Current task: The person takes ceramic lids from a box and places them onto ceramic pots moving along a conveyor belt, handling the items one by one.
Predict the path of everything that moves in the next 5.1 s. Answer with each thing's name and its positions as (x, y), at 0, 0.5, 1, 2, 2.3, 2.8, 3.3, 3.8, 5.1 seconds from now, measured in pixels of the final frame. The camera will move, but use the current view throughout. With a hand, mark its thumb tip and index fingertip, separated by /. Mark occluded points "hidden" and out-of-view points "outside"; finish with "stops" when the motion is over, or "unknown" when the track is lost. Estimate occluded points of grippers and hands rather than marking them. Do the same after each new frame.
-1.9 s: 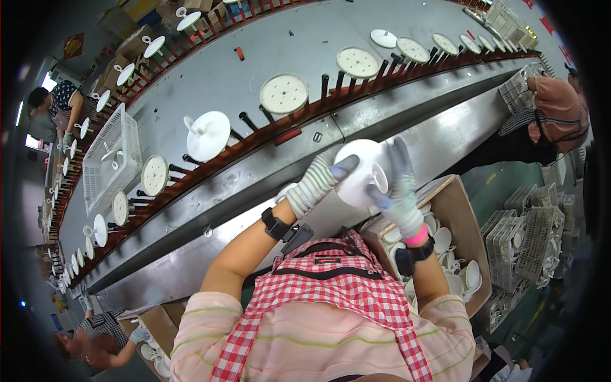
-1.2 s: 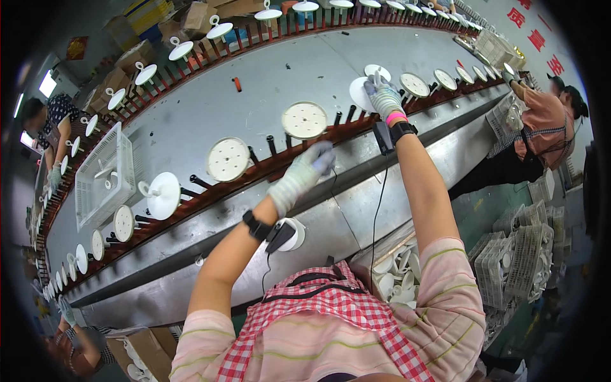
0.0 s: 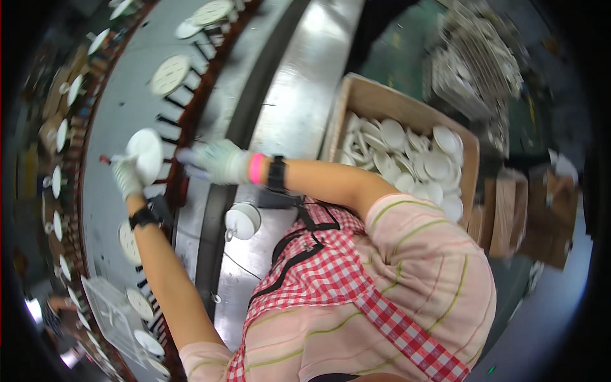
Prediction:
white lid with ring handle: (143, 157) (143, 339) stops
white lid with ring handle: hidden hidden hidden (183, 171) (152, 127) (159, 160) (151, 164) (136, 328) (136, 328)
left hand: (132, 157)/(134, 156) (193, 195)/(170, 189) (225, 204)/(222, 196) (227, 186)/(198, 172) (199, 167)/(182, 153) (174, 110)/(165, 111) (144, 167)/(145, 163) (234, 220)/(227, 209) (238, 203)/(237, 194)
right hand: (198, 160)/(195, 151) (443, 165)/(459, 161) (455, 171)/(458, 169) (227, 121)/(219, 110) (182, 72)/(189, 60) (163, 110)/(164, 102) (178, 178)/(172, 166) (388, 165)/(392, 164) (217, 32)/(218, 23)

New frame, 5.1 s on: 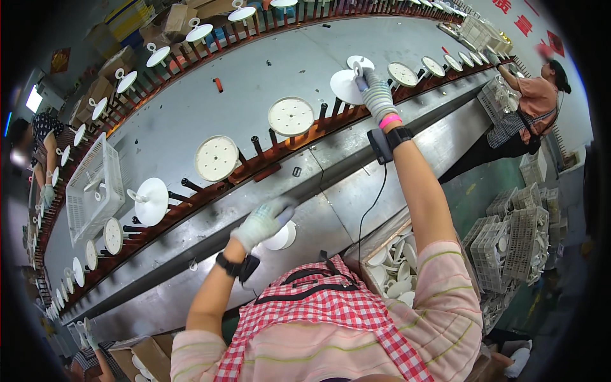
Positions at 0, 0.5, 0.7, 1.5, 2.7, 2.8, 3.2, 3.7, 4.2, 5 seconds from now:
white lid with ring handle: (348, 86) (303, 117) (292, 120) (253, 120) (96, 253) stops
white lid with ring handle: hidden hidden hidden hidden (370, 192) (367, 190) (363, 100) (323, 108) (286, 129) (191, 157)
left hand: (292, 209)/(293, 202) (306, 91)/(300, 93) (291, 102)/(280, 99) (226, 105)/(225, 100) (355, 194)/(352, 173) (354, 190)/(349, 170) (334, 173)/(323, 152) (306, 100)/(298, 95) (281, 112)/(266, 105) (232, 249)/(231, 241)
right hand: (360, 75)/(363, 70) (315, 97)/(321, 88) (292, 99)/(300, 96) (399, 219)/(392, 229) (380, 203)/(389, 174) (372, 202)/(392, 168) (363, 98)/(368, 86) (333, 101)/(334, 89) (291, 103)/(297, 98) (408, 248)/(414, 247)

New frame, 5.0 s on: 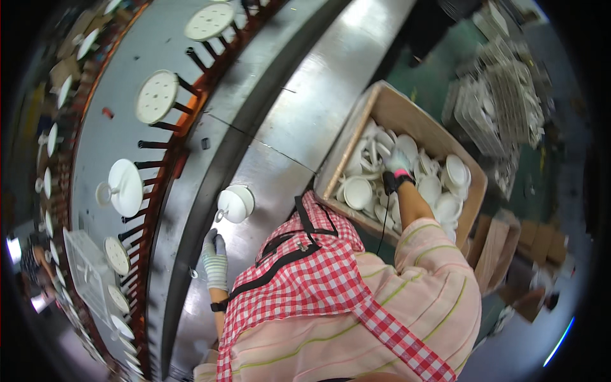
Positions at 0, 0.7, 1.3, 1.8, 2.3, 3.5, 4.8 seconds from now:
white lid with ring handle: hidden (256, 166) (144, 114) (159, 116) (157, 150) (118, 310) (118, 310)
white lid with ring handle: hidden hidden hidden hidden hidden (422, 161) (210, 54)
left hand: (217, 235)/(213, 228) (259, 153)/(265, 143) (219, 165)/(222, 150) (188, 66)/(189, 70) (160, 118)/(157, 115) (239, 200)/(233, 192) (232, 155)/(235, 132)
right hand: (386, 151)/(392, 146) (284, 145)/(277, 113) (213, 32)/(227, 16) (195, 76)/(190, 62) (154, 114)/(160, 105) (419, 150)/(429, 147) (229, 37)/(230, 23)

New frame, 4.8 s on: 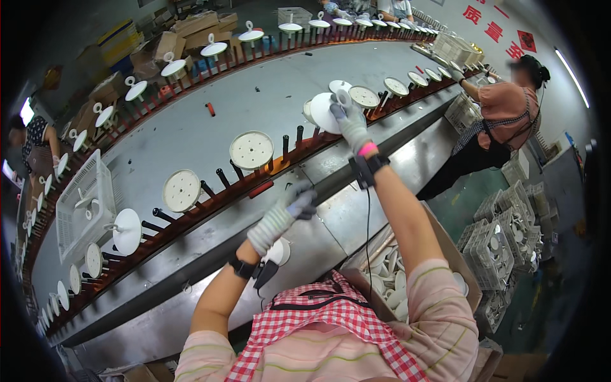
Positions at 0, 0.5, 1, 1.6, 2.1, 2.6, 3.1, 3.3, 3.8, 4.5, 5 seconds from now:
white lid with ring handle: (327, 112) (271, 125) (245, 142) (212, 150) (177, 178) (118, 257) stops
white lid with ring handle: hidden hidden hidden hidden hidden (373, 198) (339, 122) (310, 114) (275, 138) (196, 156) (106, 249)
left hand: (311, 190)/(311, 180) (272, 103)/(265, 110) (236, 126)/(232, 120) (189, 146)/(183, 141) (172, 178)/(162, 174) (339, 219)/(338, 193) (313, 134)/(303, 126) (286, 104)/(279, 109) (264, 105)/(256, 117) (188, 144)/(180, 156) (182, 195)/(187, 211)
right hand: (335, 109)/(338, 99) (282, 118)/(282, 108) (240, 113)/(248, 121) (398, 230)/(395, 230) (391, 255)/(390, 255) (393, 204)/(385, 193) (332, 117)/(332, 109) (307, 105)/(310, 99) (280, 110)/(281, 111) (382, 250)/(383, 251) (387, 264)/(386, 263)

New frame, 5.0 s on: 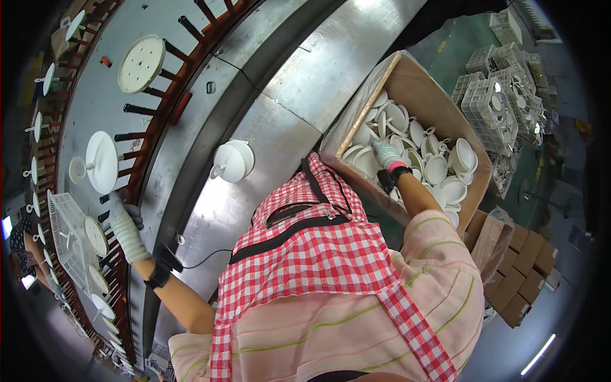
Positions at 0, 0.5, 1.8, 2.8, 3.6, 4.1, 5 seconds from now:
white lid with ring handle: hidden (294, 158) (152, 63) (108, 126) (101, 195) (67, 286) (67, 286)
white lid with ring handle: hidden hidden hidden hidden (165, 10) (89, 26) (157, 54)
left hand: (110, 190)/(128, 192) (283, 164)/(286, 134) (157, 26)/(151, 32) (98, 123)/(95, 122) (88, 199)/(88, 198) (91, 199)/(73, 194) (162, 24)/(154, 32)
right hand: (375, 146)/(374, 144) (333, 151)/(327, 128) (160, 23)/(169, 16) (342, 148)/(345, 139) outside outside (162, 24)/(171, 19)

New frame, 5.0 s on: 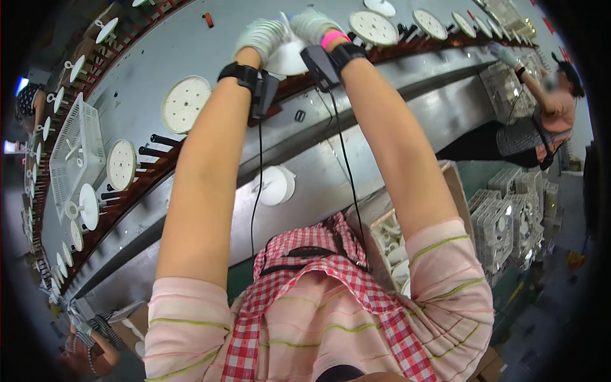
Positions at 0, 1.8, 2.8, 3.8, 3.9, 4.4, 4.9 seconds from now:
white lid with ring handle: (287, 53) (102, 215) stops
white lid with ring handle: hidden (398, 192) (330, 30) (249, 56) (234, 56) (181, 89) (181, 89)
left hand: (285, 22)/(272, 23) (295, 182)/(302, 150) (300, 51)/(294, 35) (242, 38)/(238, 23) (230, 40)/(225, 27) (264, 125)/(244, 103) (287, 168)/(290, 156)
right hand: (285, 22)/(290, 21) (414, 210)/(418, 203) (335, 16)/(346, 13) (404, 129)/(392, 141) (437, 171)/(427, 183) (400, 225)/(405, 212) (425, 231)/(426, 226)

